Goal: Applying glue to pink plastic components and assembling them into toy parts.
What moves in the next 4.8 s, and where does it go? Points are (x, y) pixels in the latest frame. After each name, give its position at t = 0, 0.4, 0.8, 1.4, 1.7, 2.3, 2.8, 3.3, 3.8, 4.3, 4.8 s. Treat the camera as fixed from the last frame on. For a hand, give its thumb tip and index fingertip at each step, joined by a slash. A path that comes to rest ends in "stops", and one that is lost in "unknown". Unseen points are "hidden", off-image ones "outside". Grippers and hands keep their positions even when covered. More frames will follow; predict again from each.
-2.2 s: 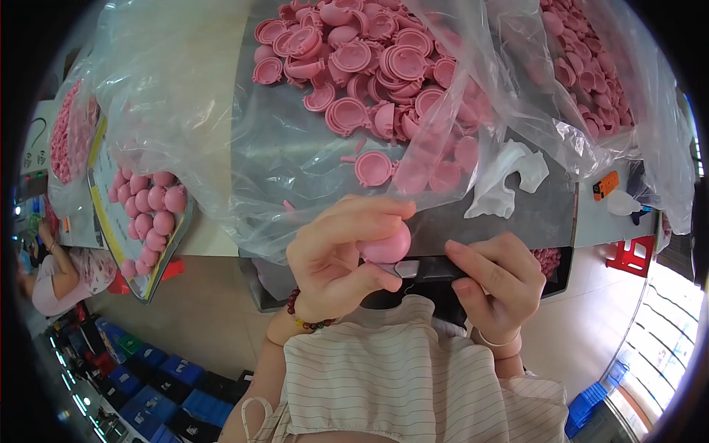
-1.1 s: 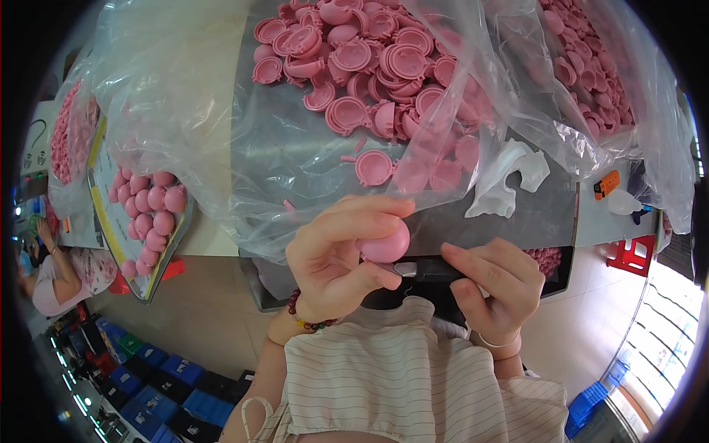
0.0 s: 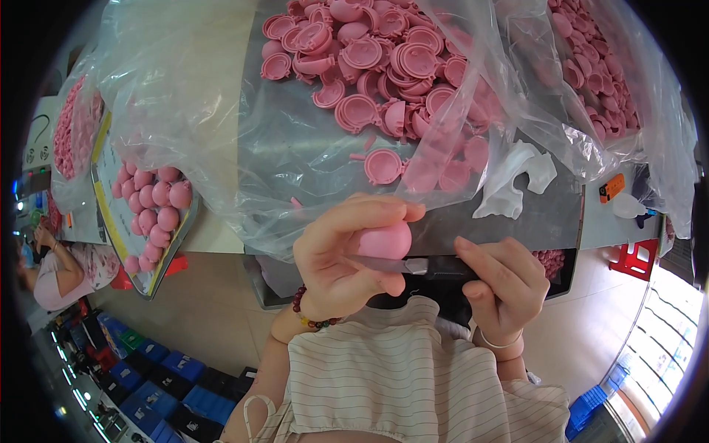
black-handled knife: (430, 267) (428, 271) (427, 270) (426, 268) (422, 269) (430, 265) (424, 268) (427, 265) (492, 222) (460, 249) (419, 280)
left hand: (400, 311)/(389, 208) (401, 307)/(394, 215) (400, 304)/(389, 219) (399, 303)/(383, 224) (395, 301)/(381, 223) (397, 300)/(383, 222) (393, 294)/(383, 221) (396, 301)/(382, 222) (395, 306)/(385, 222) (391, 305)/(375, 212) (403, 308)/(373, 225)
right hand: (451, 285)/(468, 244) (452, 283)/(466, 245) (453, 284)/(465, 247) (451, 280)/(465, 246) (449, 281)/(456, 247) (453, 279)/(468, 245) (449, 280)/(459, 246) (452, 276)/(461, 246) (499, 239)/(495, 204) (463, 249)/(471, 234) (411, 282)/(442, 268)

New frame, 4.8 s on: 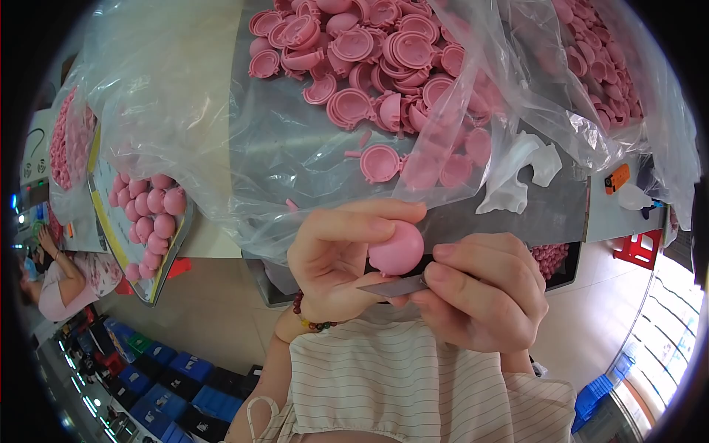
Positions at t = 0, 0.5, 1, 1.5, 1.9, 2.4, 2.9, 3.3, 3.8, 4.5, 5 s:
black-handled knife: (421, 284) (416, 283) (420, 280) (432, 269) (420, 278) (419, 277) (437, 267) (433, 269) (422, 277) stops
left hand: (405, 312)/(372, 226) (409, 311)/(375, 230) (410, 297)/(373, 228) (417, 295)/(378, 228) (417, 292)/(379, 229) (414, 292)/(378, 226) stops
right hand: (413, 285)/(445, 271) (411, 286)/(441, 271) (416, 285)/(446, 268) (425, 280)/(454, 265) (418, 283)/(447, 264) (417, 285)/(446, 267) (430, 280)/(459, 260) (425, 282)/(454, 262) (420, 281)/(449, 264) stops

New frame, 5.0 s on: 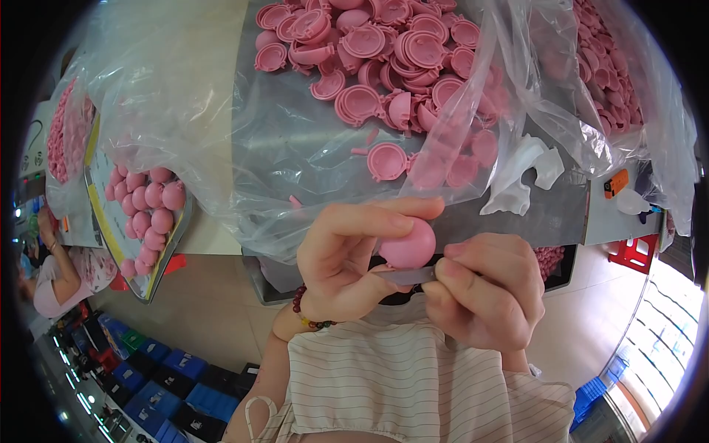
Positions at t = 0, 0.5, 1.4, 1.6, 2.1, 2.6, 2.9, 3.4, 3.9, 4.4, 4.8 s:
black-handled knife: (430, 274) (441, 267) (433, 273) (434, 272) (424, 275) (436, 269) (429, 270) (441, 267) (436, 264) (463, 251) (430, 271)
right hand: (427, 281)/(456, 263) (435, 277)/(464, 260) (430, 281)/(459, 263) (432, 282)/(460, 262) (428, 281)/(456, 261) (433, 278)/(460, 262) (428, 278)/(453, 260) (435, 279)/(464, 259) (440, 271)/(462, 257) (464, 263)/(487, 249) (432, 279)/(457, 261)

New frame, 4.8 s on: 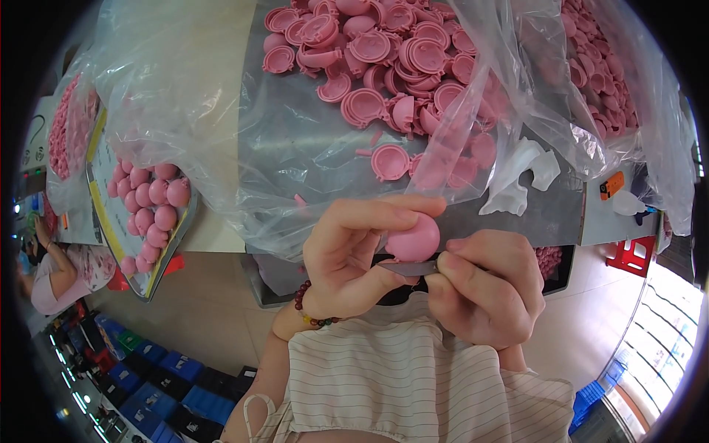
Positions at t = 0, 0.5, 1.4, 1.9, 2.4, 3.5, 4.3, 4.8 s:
pink plastic ball: (413, 237) (414, 239) (411, 241) (413, 237) (405, 239) (375, 241) (391, 229) (233, 356)
black-handled knife: (433, 267) (437, 264) (430, 272) (439, 265) (528, 234) (598, 204) (553, 150) (568, 175)
left hand: (416, 279)/(404, 216) (422, 281)/(396, 217) (419, 285)/(398, 219) (420, 285)/(398, 217) (408, 268)/(398, 215) (370, 249)/(399, 229) (399, 236)/(418, 221) (234, 342)/(210, 333)
right hand: (435, 275)/(459, 257) (437, 273)/(461, 257) (435, 280)/(462, 260) (439, 272)/(463, 257) (538, 244)/(550, 226) (582, 211)/(602, 187) (582, 177)/(587, 162) (632, 211)/(642, 215)

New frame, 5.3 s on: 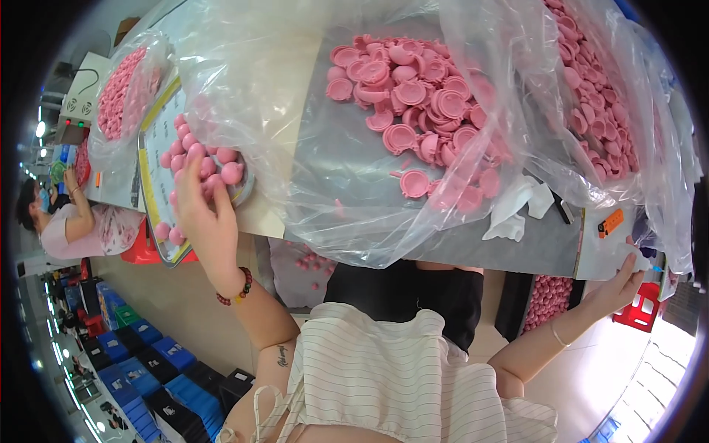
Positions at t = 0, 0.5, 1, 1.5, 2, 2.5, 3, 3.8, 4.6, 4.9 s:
glue bottle with blue nozzle: (635, 264) (569, 276) (560, 248) (540, 258) (533, 262) (536, 261) (541, 260) (626, 262) (627, 243) (627, 243)
pink plastic half shell: (414, 183) (391, 182) (456, 231) (463, 243) (463, 245) (464, 246) (465, 245) (447, 253) (450, 246) (452, 247)
pink plastic half shell: hidden hidden hidden hidden hidden hidden hidden hidden (581, 151) (561, 211)
left hand: (212, 179)/(201, 156) (401, 208)/(408, 189) (452, 246)/(454, 228) (459, 273)/(457, 214) (460, 275)/(458, 220) (460, 271)/(465, 219) (461, 273)/(465, 219) (429, 279)/(447, 224) (445, 274)/(445, 214) (446, 274)/(446, 215)
right hand: (635, 253)/(634, 244) (581, 287)/(583, 243) (578, 264)/(558, 225) (571, 272)/(527, 232) (559, 269)/(516, 234) (559, 271)/(520, 229) (567, 274)/(530, 224) (632, 254)/(640, 250) (587, 155)/(591, 145) (578, 207)/(576, 186)

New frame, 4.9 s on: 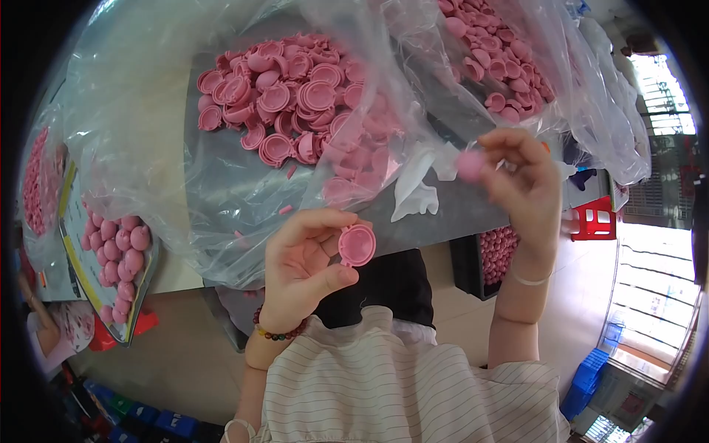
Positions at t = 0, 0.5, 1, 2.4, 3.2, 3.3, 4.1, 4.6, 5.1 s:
glue bottle with blue nozzle: (564, 171) (564, 171) (564, 171) (561, 170) (466, 200) (472, 202) (462, 202) (466, 201) (471, 222)
pink plastic half shell: (357, 245) (363, 244) (371, 256) (320, 252) (319, 260) (305, 337) hidden hidden hidden
pink plastic half shell: (471, 166) (455, 197) (384, 253) (328, 257) (326, 262) (310, 340) hidden hidden hidden
pink plastic half shell: hidden hidden hidden hidden hidden hidden hidden (238, 184) (353, 234)
left hand: (355, 278)/(342, 213) (368, 279)/(349, 214) (378, 279)/(366, 229) (314, 278)/(331, 221) (306, 308)/(336, 248) (274, 370)/(307, 299) (266, 169)/(274, 143) (254, 183)/(244, 159) (343, 243)/(343, 204)
right hand: (489, 156)/(482, 136) (474, 207)/(470, 183) (386, 266)/(393, 233) (554, 168)/(559, 170) (470, 207)/(460, 180) (478, 208)/(468, 183) (463, 208)/(455, 185) (471, 209)/(460, 183) (477, 237)/(471, 186)

